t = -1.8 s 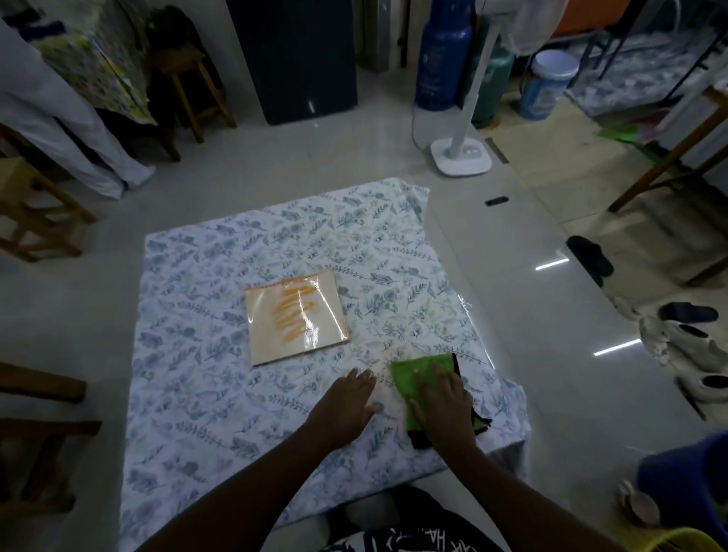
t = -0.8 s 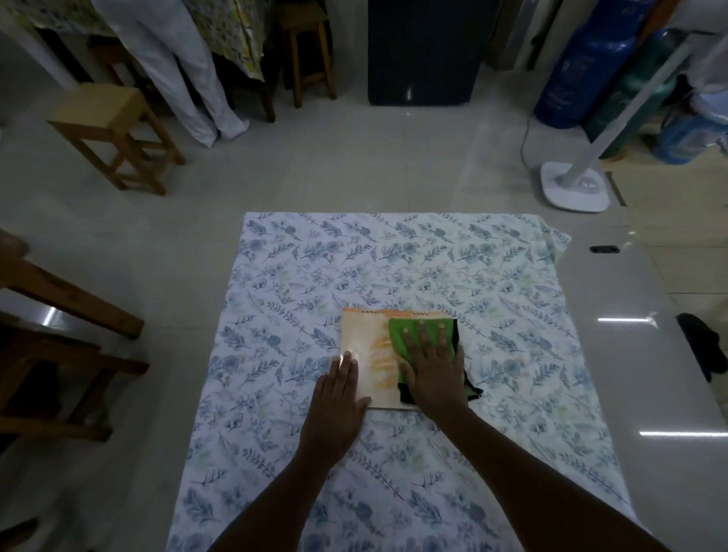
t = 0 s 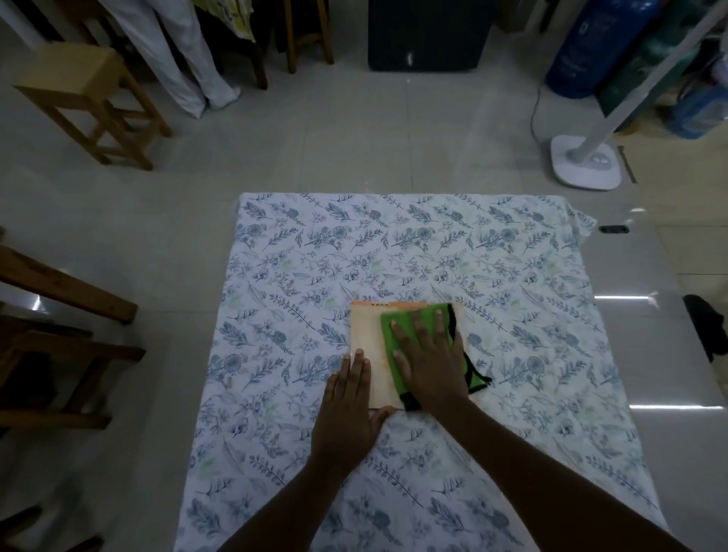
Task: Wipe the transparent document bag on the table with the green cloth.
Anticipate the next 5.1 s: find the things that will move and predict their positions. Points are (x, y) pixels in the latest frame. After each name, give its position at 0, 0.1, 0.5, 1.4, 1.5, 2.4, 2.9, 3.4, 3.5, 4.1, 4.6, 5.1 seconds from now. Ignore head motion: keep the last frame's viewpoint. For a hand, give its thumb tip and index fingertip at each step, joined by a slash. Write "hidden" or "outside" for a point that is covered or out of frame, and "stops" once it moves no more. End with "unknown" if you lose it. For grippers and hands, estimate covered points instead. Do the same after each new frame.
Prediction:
green cloth with black trim: (424, 353) (423, 376) (416, 381) (393, 363) (392, 351) (452, 354) (448, 357) (413, 360) (414, 346) (391, 356) (399, 360) (391, 339)
left hand: (392, 405)/(362, 361) (393, 405)/(363, 360) (394, 405)/(364, 358) (371, 409)/(346, 347) (370, 407)/(346, 346) (367, 409)/(355, 349) (367, 408)/(357, 348) (366, 409)/(357, 349) (367, 409)/(357, 348) (367, 410)/(346, 348) stops
right hand: (398, 361)/(400, 329) (398, 384)/(395, 349) (390, 382)/(391, 347) (368, 358)/(371, 325) (366, 344)/(371, 313) (422, 343)/(429, 313) (416, 344)/(427, 313) (386, 354)/(389, 323) (385, 337)/(393, 308) (362, 349)/(371, 319) (373, 363)/(371, 332) (365, 339)/(361, 313)

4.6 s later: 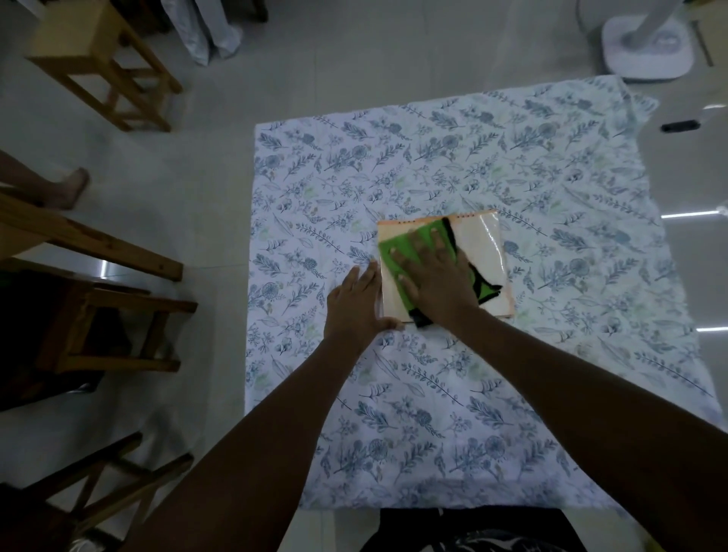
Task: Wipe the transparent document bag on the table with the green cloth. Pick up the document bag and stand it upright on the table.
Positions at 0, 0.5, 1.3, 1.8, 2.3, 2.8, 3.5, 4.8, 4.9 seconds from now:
green cloth with black trim: (430, 269) (421, 250) (478, 275) (581, 354) (625, 386) (613, 381) stops
transparent document bag with orange zip edge: (444, 266) (444, 266) (444, 266) (444, 266) (444, 266) (444, 267) (449, 272) (461, 204) (457, 174)
left hand: (406, 325)/(376, 266) (406, 323)/(376, 266) (405, 323)/(373, 263) (473, 361)/(455, 311) (507, 368)/(497, 321) (417, 291)/(385, 263) (387, 251)/(387, 272) (371, 133)/(389, 178) (369, 110)/(387, 148)
right hand: (405, 279)/(401, 249) (395, 257)/(389, 232) (451, 273)/(456, 244) (571, 345)/(565, 323) (567, 367)/(581, 338) (486, 270)/(506, 252) (510, 237)/(518, 253) (563, 114)/(554, 171) (554, 92)/(545, 145)

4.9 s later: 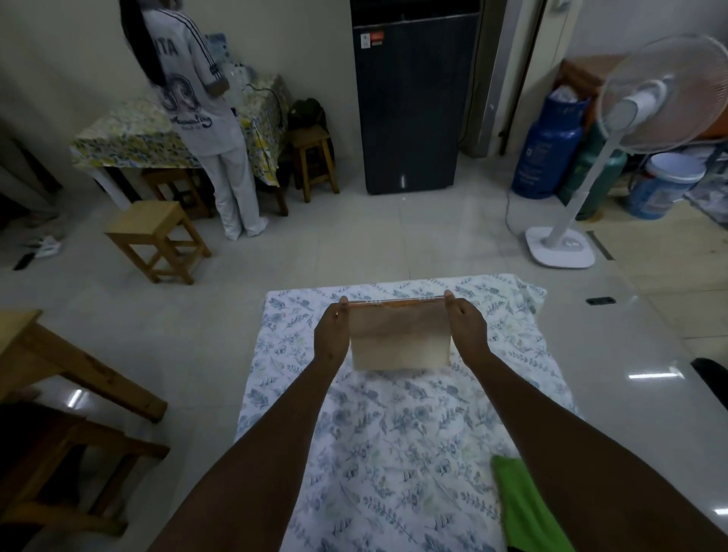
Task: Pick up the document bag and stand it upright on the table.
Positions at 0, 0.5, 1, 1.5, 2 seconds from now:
green cloth with black trim: (528, 508) (528, 508) (528, 508) (528, 508) (548, 514)
transparent document bag with orange zip edge: (399, 335) (397, 319) stops
left hand: (342, 296)/(354, 316) (352, 297)/(354, 306) (381, 356)/(375, 341) (467, 479)/(464, 457) (516, 520)/(513, 481)
right hand: (448, 292)/(449, 320) (438, 286)/(437, 302) (454, 342)/(467, 332) (523, 487)/(535, 468) (569, 507)/(554, 477)

